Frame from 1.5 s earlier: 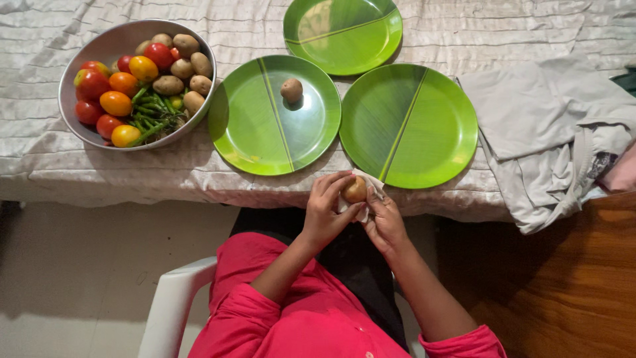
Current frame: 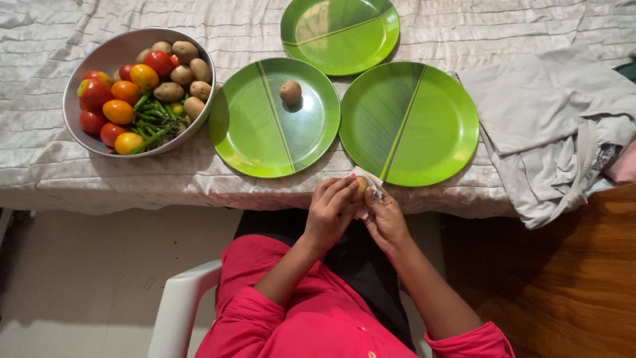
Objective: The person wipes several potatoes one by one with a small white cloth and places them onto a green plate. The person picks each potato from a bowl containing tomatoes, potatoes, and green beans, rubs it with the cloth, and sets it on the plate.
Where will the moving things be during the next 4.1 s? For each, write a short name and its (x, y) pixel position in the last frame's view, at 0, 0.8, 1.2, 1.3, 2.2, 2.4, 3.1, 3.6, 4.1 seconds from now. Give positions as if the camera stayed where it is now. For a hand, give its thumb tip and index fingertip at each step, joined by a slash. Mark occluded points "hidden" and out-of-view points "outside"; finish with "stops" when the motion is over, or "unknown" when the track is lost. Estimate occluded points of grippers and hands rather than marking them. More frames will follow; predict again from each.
small white cloth: (370, 188) (363, 195) (365, 194) (363, 196) (358, 199) (357, 200) (362, 191) (361, 197) (362, 185)
left hand: (357, 203)/(355, 182) (355, 201)/(341, 174) (351, 200)/(343, 172) (351, 201)/(343, 172) (350, 198)/(340, 173) (351, 199)/(338, 172) (348, 198)/(335, 173) (350, 199)/(338, 175) (358, 207)/(351, 183)

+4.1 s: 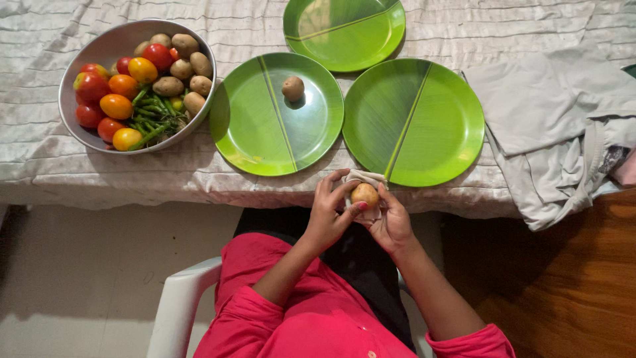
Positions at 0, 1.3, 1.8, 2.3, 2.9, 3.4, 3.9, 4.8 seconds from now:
small white cloth: (368, 185) (369, 188) (377, 197) (373, 202) (375, 207) (367, 203) (369, 213) (386, 195)
left hand: (363, 207)/(357, 183) (360, 212)/(354, 182) (365, 217)/(355, 187) (333, 225)/(317, 184) (233, 190)/(206, 175) (212, 182)/(202, 168) (196, 174)/(188, 168) (368, 222)/(370, 188)
right hand: (383, 186)/(362, 180) (375, 193)/(368, 179) (372, 205)/(367, 184) (375, 195)/(358, 187) (379, 201)/(359, 191) (377, 198)/(354, 184) (380, 203)/(355, 193) (396, 194)/(376, 185)

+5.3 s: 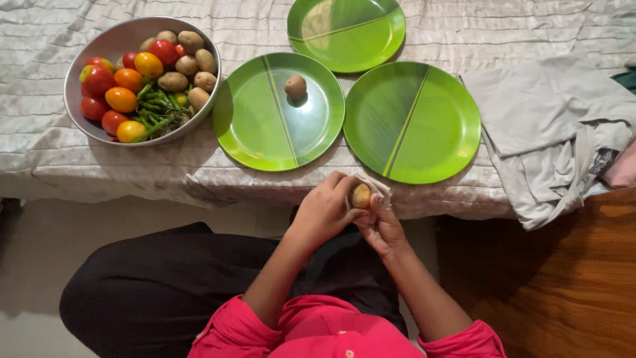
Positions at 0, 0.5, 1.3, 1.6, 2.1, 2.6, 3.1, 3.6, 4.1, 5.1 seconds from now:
small brown potato: (362, 196) (370, 199) (378, 197) (373, 196) (356, 178) (380, 196) (375, 193) (366, 186) (377, 198) (366, 183)
small white cloth: (375, 191) (383, 198) (392, 192) (387, 189) (377, 191) (390, 183) (387, 184) (383, 187) (387, 183) (382, 186)
left hand: (365, 214)/(356, 180) (369, 217)/(368, 184) (382, 215)/(382, 187) (378, 215)/(372, 179) (366, 193)/(353, 166) (382, 213)/(378, 183) (380, 211)/(371, 179) (373, 202)/(364, 171) (382, 214)/(377, 183) (375, 196)/(366, 172)
right hand: (377, 198)/(365, 186) (385, 193)/(369, 180) (394, 192)/(375, 180) (391, 189)/(370, 177) (383, 188)/(368, 173) (395, 182)/(372, 169) (391, 184)/(367, 171) stops

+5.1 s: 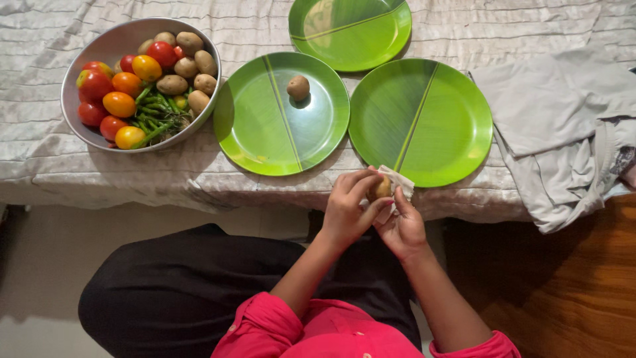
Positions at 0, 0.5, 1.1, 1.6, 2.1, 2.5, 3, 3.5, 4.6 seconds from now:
small brown potato: (379, 187) (388, 195) (384, 186) (390, 199) (389, 194) (385, 200) (383, 211) (378, 196) (389, 201)
left hand: (389, 202)/(379, 177) (394, 213)/(388, 185) (388, 201)/(383, 180) (390, 212)/(387, 186) (390, 211)/(382, 184) (388, 217)/(383, 185) (386, 232)/(380, 195) (380, 214)/(373, 185) (395, 214)/(381, 191)

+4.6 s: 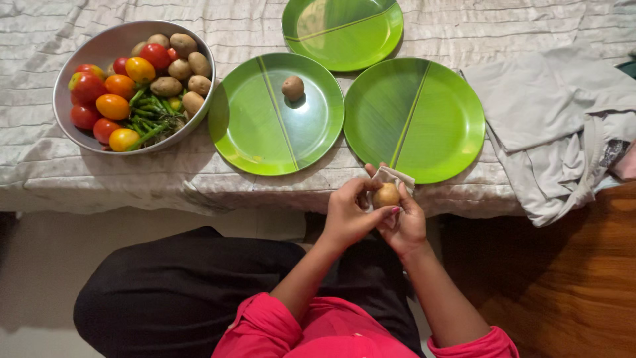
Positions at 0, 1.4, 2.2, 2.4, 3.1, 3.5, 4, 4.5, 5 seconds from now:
small white cloth: (396, 184) (392, 186) (396, 187) (399, 188) (400, 188) (405, 186) (399, 189) stops
left hand: (392, 209)/(378, 187) (387, 207)/(371, 184) (390, 216)/(387, 184) (379, 210)/(383, 179) (389, 211)/(380, 177) (390, 211)/(380, 182) (387, 216)/(383, 187) (389, 206)/(389, 188) (395, 213)/(380, 191)

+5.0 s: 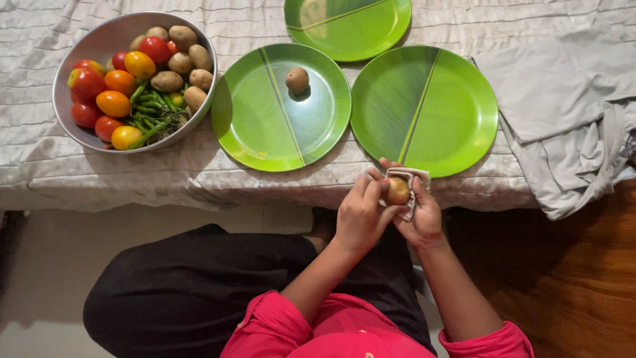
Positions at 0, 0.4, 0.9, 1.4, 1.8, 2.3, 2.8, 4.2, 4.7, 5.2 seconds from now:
small white cloth: (410, 186) (403, 184) (403, 186) (401, 190) (402, 198) (405, 190) (406, 196) stops
left hand: (402, 208)/(386, 186) (398, 205)/(379, 185) (388, 212)/(389, 181) (390, 206)/(404, 190) (397, 207)/(393, 175) (394, 192)/(389, 172) (397, 204)/(390, 178) (397, 193)/(390, 180) (399, 201)/(386, 174) (403, 206)/(389, 175)
right hand: (419, 176)/(391, 163) (407, 180)/(381, 168) (400, 187)/(389, 177) (420, 178)/(389, 178) (417, 178)/(391, 172) (412, 177)/(387, 167) (417, 174)/(390, 163) (419, 175)/(391, 162) stops

